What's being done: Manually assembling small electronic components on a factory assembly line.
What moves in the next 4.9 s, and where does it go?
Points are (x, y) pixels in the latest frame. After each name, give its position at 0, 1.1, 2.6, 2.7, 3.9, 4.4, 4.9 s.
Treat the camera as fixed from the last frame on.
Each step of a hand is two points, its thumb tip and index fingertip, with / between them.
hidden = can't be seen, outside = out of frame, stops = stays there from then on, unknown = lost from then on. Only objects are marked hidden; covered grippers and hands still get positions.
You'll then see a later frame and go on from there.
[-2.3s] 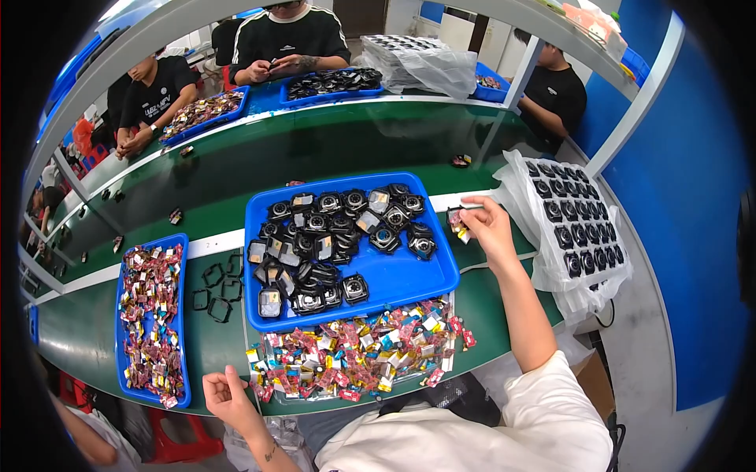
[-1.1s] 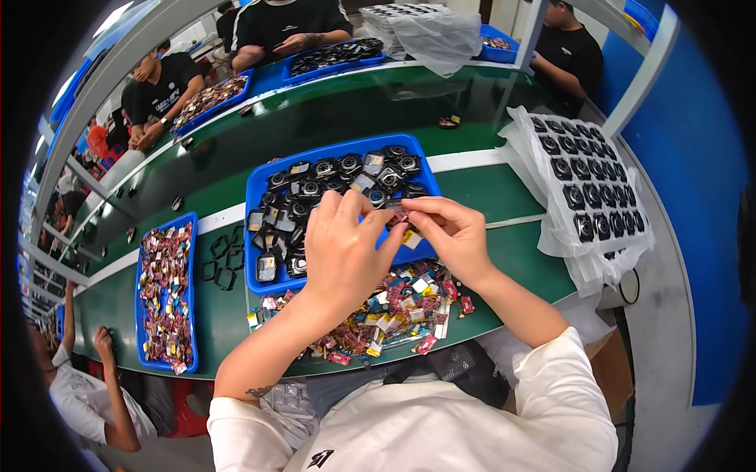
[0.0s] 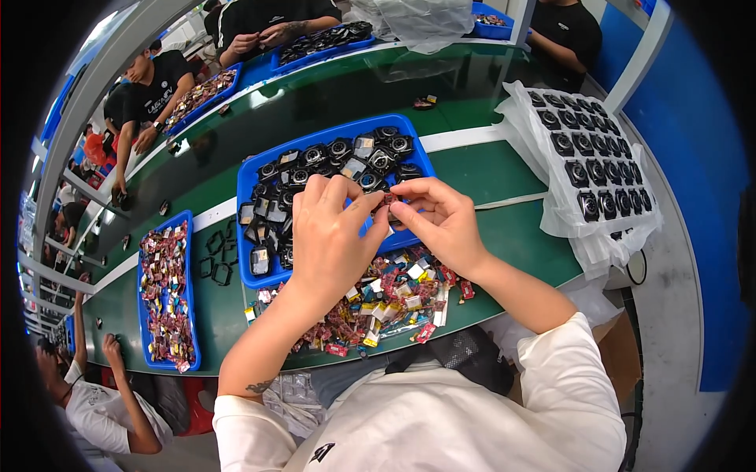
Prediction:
right hand: (398, 207)/(393, 192) (399, 205)/(398, 186) (401, 208)/(401, 190) (401, 207)/(401, 190) (404, 208)/(407, 192) (400, 212)/(403, 196) (394, 221)/(395, 197)

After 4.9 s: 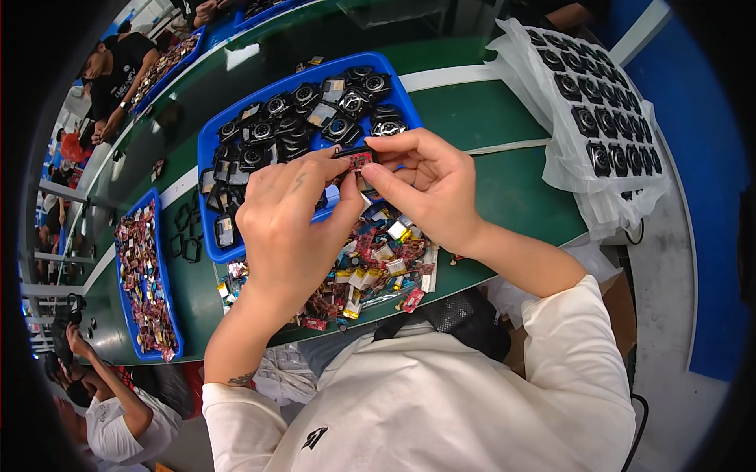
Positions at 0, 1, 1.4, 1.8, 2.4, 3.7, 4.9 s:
black watch case with red circuit board and battery: (357, 159) (360, 26) (375, 43) (211, 92) stops
red circuit board with battery: hidden hidden hidden hidden (271, 283) (372, 254) (382, 246)
left hand: (346, 179)/(342, 166) (168, 204)/(160, 197) (180, 203)/(176, 198) (216, 216)/(210, 212) (268, 284)/(257, 282) (362, 281)/(359, 274) (363, 270)/(358, 262)
right hand: (367, 173)/(367, 144) (427, 52)/(430, 40) (440, 39)/(449, 36) (443, 36)/(439, 39) (399, 109)/(408, 123) (394, 248)/(395, 241) (394, 233)/(402, 222)

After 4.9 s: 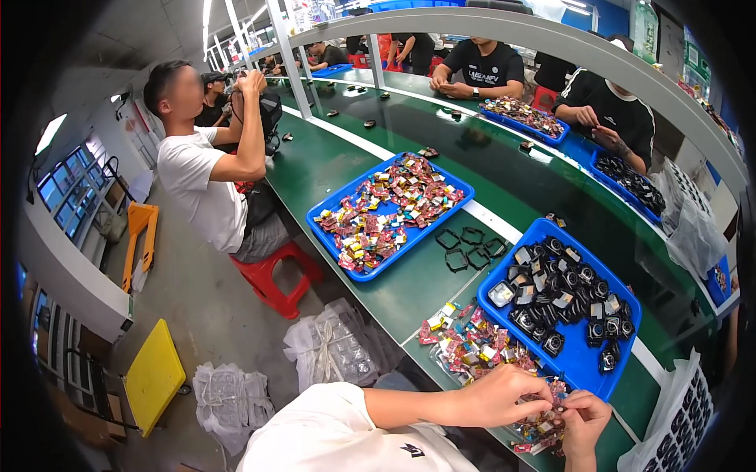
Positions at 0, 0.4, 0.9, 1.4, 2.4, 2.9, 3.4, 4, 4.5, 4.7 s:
red circuit board with battery: (556, 407) (555, 418) (556, 409) (554, 411) (562, 298) (602, 275) (603, 290) (604, 290) (631, 300) (631, 304)
black watch case: (553, 342) (553, 342) (553, 342) (553, 342) (553, 342) (582, 324) (607, 307) (608, 302) (625, 301) (627, 302)
left hand: (548, 408)/(545, 402) (549, 415)/(548, 409) (548, 411)/(546, 405) (550, 410)/(548, 406) (567, 304)/(563, 303) (611, 290)/(608, 289) (602, 298)/(599, 299) (606, 294)/(606, 290) (612, 300)/(611, 296) (616, 304)/(613, 303)
right hand: (564, 407)/(566, 406) (569, 417)/(565, 418) (563, 415)/(563, 415) (562, 415)/(561, 416) (572, 360)/(577, 353) (568, 333)/(581, 332) (602, 312)/(604, 289) (615, 303)/(612, 286) (634, 298)/(634, 285) (633, 300)/(635, 288)

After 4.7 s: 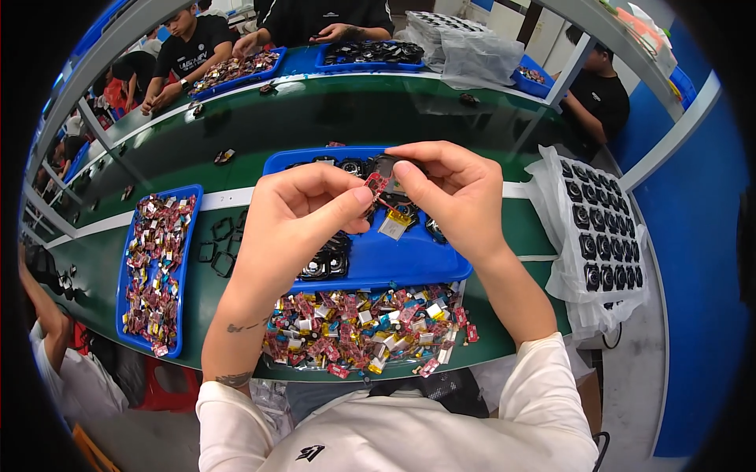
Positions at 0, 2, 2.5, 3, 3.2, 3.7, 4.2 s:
red circuit board with battery: (377, 185) (434, 150) stops
black watch case: (395, 173) (432, 148) stops

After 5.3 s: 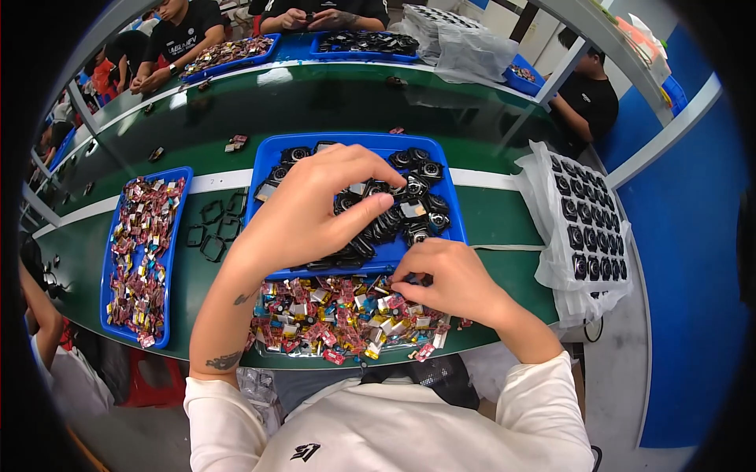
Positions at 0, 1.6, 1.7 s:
red circuit board with battery: (390, 287) (376, 182) (377, 182)
left hand: (381, 199)/(394, 180) (367, 184)/(351, 170) (366, 183)/(351, 167)
right hand: (398, 289)/(408, 277) (404, 191)/(400, 171) (407, 185)/(404, 167)

